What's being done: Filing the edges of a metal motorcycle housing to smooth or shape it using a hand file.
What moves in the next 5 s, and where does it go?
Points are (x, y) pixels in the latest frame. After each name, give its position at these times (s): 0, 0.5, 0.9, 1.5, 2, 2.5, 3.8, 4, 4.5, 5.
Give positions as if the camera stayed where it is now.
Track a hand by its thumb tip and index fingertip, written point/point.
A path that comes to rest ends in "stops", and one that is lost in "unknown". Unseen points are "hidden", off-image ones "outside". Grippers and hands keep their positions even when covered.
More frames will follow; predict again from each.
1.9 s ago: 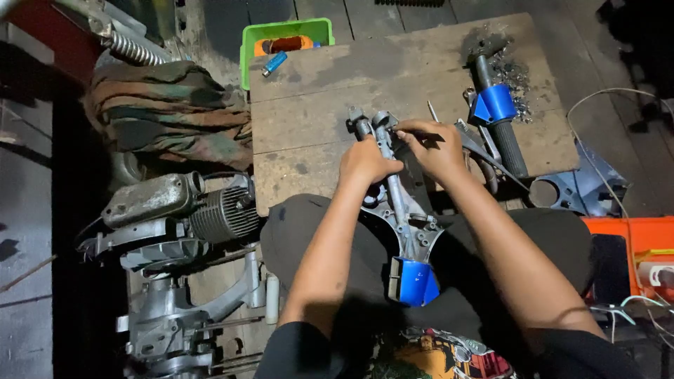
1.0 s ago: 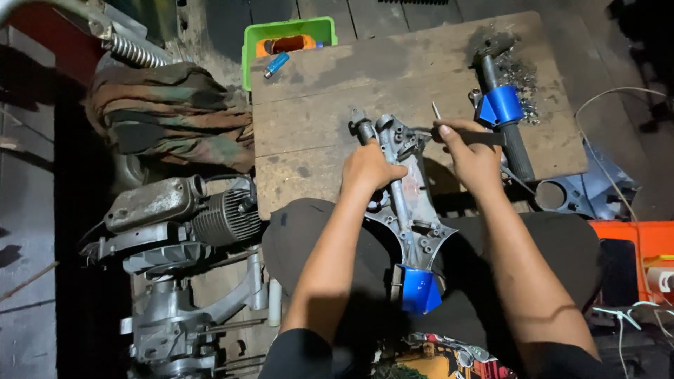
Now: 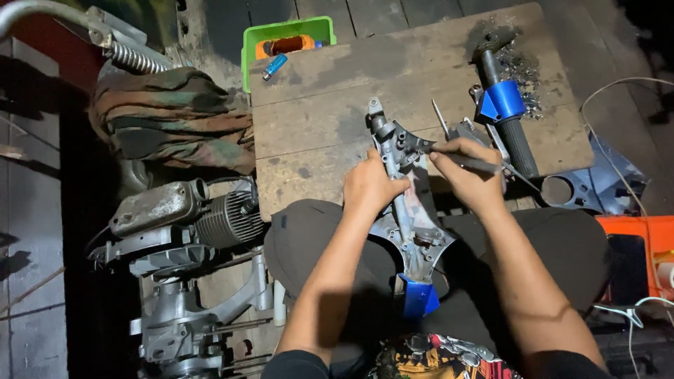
small flat file: (465, 161) (453, 148) (441, 119) (446, 123) (449, 125) (459, 133) (441, 156) (442, 150) (432, 176) (474, 165)
right hand: (437, 157)/(436, 152) (425, 152)/(423, 148) (417, 137)/(424, 143) (420, 136)/(430, 147) (424, 131)/(425, 139) (433, 138)/(428, 142) (412, 150)/(414, 155) (414, 150)/(417, 155) (405, 169)/(406, 167) (437, 139)/(437, 135)

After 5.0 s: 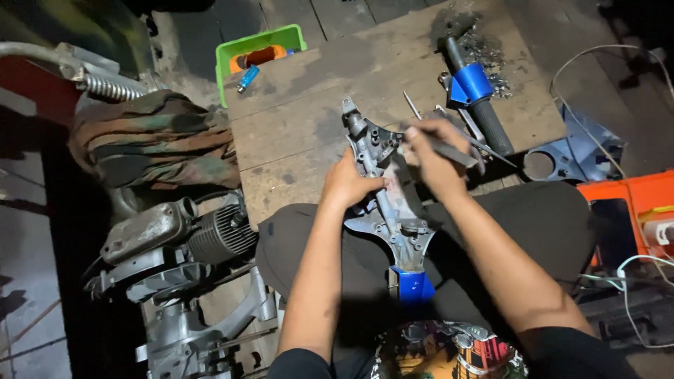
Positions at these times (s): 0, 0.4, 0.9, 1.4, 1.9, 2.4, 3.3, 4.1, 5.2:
small flat file: (444, 149) (440, 117) (390, 109) stops
dark wide-bladed scraper with thin tang: (484, 148) (484, 148) (437, 119) (456, 119) (471, 63) (394, 67) (392, 93) (390, 102) (363, 133)
right hand: (409, 128)/(409, 125) (429, 136)/(446, 139) (442, 132)/(450, 120) (471, 136)/(477, 129) (408, 102)/(411, 95) (375, 110)/(373, 103) (374, 138)/(374, 143) (370, 140)/(375, 150) (369, 150)/(363, 142)

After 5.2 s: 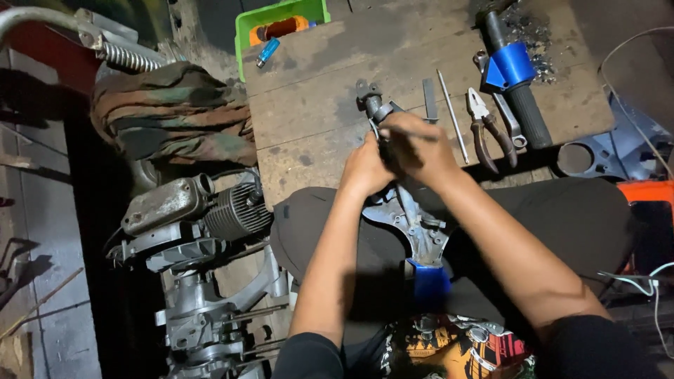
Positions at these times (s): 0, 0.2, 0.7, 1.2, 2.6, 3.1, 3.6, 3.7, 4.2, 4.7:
dark wide-bladed scraper with thin tang: (409, 133) (396, 134) (409, 126) (404, 143) (421, 102) (454, 68) (425, 107) (427, 108) (443, 92) (437, 92)
right hand: (389, 134)/(384, 126) (392, 144)/(386, 132) (390, 123)/(384, 124) (392, 146)/(385, 129) (392, 120)/(398, 130) (415, 100)/(416, 109) (392, 124)/(402, 138) (390, 124)/(407, 146) (405, 121)/(406, 125) (407, 120)/(413, 130)

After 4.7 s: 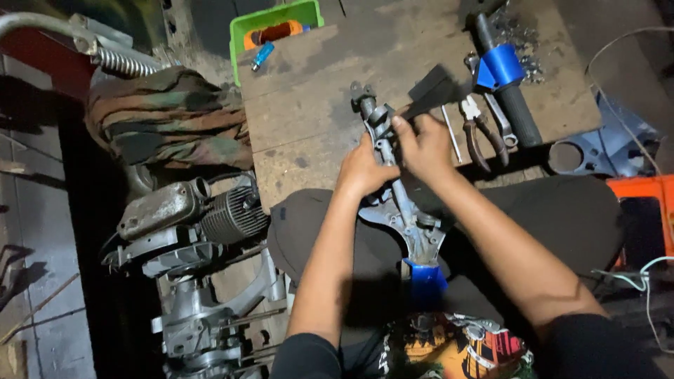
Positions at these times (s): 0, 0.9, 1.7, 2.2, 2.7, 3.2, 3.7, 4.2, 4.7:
grey metal handlebar housing with blue end: (402, 201) (389, 205) (410, 203) (406, 197) (400, 198) (399, 194) stops
dark wide-bladed scraper with thin tang: (430, 95) (417, 96) (479, 93) (524, 147) (412, 80) (410, 105) (427, 98) (444, 118) (419, 117)
left hand: (404, 171)/(367, 142) (448, 224)/(440, 223) (381, 146)/(362, 141) (363, 141)/(357, 135) (360, 144)/(353, 139) (361, 142)/(356, 138) (361, 145)/(357, 138) (366, 145)/(361, 137) (368, 145)/(362, 137)
right hand: (401, 122)/(406, 132) (387, 124)/(400, 142) (422, 110)/(420, 109) (448, 137)/(456, 142) (403, 128)/(401, 126) (397, 134)/(405, 134) (391, 119)/(417, 137) (411, 135)/(411, 130) (398, 132)/(402, 136)

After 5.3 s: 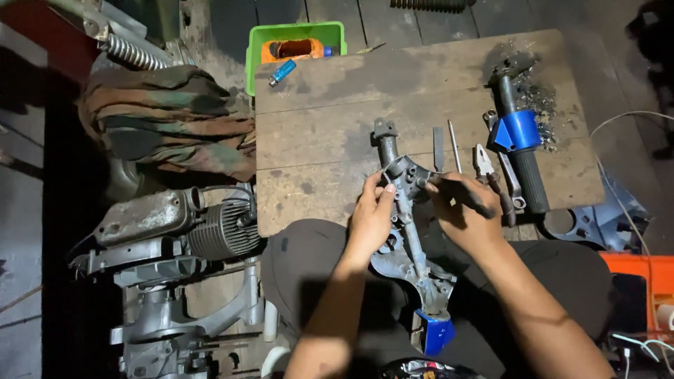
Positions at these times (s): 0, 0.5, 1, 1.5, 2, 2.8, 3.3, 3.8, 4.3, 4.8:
dark wide-bladed scraper with thin tang: (461, 194) (455, 190) (542, 156) (457, 151) (437, 155) stops
long thin round file: (456, 153) (456, 153) (456, 153) (456, 153) (457, 167) (487, 192) hidden hidden (428, 204) (409, 210)
right hand: (431, 183)/(434, 186) (428, 184)/(434, 191) (487, 152)/(489, 149) (460, 176)/(462, 173) (461, 187)/(478, 178) (485, 184)/(484, 165) (479, 172)/(463, 176) (451, 188)/(444, 188) (438, 177)/(442, 181) (430, 173)/(437, 192)

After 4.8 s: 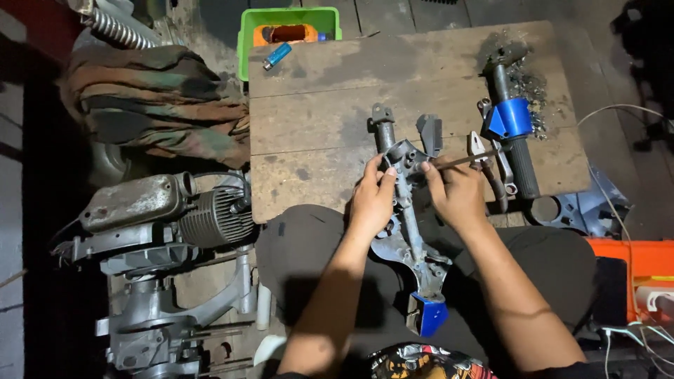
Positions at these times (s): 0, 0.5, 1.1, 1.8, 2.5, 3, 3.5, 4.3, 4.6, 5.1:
long thin round file: (463, 160) (452, 182) (449, 188) (454, 192) (466, 181) (490, 186) (466, 191) (480, 158) (479, 153) (478, 175)
right hand: (425, 160)/(431, 179) (419, 175)/(424, 176) (418, 180)/(418, 180) (417, 181)/(420, 182) (428, 173)/(428, 179) (454, 167)/(446, 170) (433, 173)/(433, 173) (440, 157)/(440, 164) (439, 153)/(437, 161) (444, 158)/(438, 158)

